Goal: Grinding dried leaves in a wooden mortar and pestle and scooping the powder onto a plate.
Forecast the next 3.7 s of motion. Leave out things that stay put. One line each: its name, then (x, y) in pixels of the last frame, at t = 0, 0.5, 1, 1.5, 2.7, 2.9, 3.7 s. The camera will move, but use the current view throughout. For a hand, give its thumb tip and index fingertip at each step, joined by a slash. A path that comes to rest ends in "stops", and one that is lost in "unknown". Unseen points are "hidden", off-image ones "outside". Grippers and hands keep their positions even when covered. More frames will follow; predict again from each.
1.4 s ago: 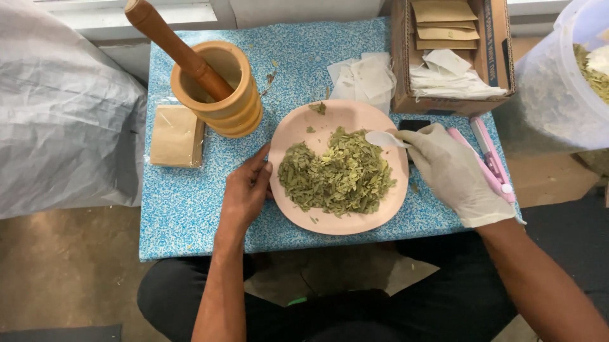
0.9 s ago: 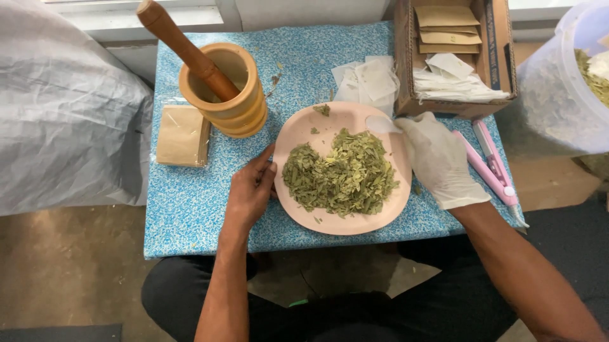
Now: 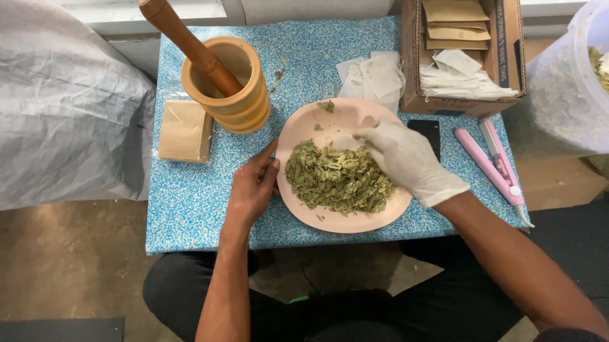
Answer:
small white plastic spoon: (350, 143) (402, 144) (368, 163) (376, 154) (365, 156) (351, 181) (367, 141)
right hand: (368, 141)/(355, 137) (434, 149)/(430, 155) (379, 163)/(381, 164) (400, 155)/(397, 156) (394, 154)/(397, 155) (375, 177)/(379, 180) (391, 148)/(383, 141)

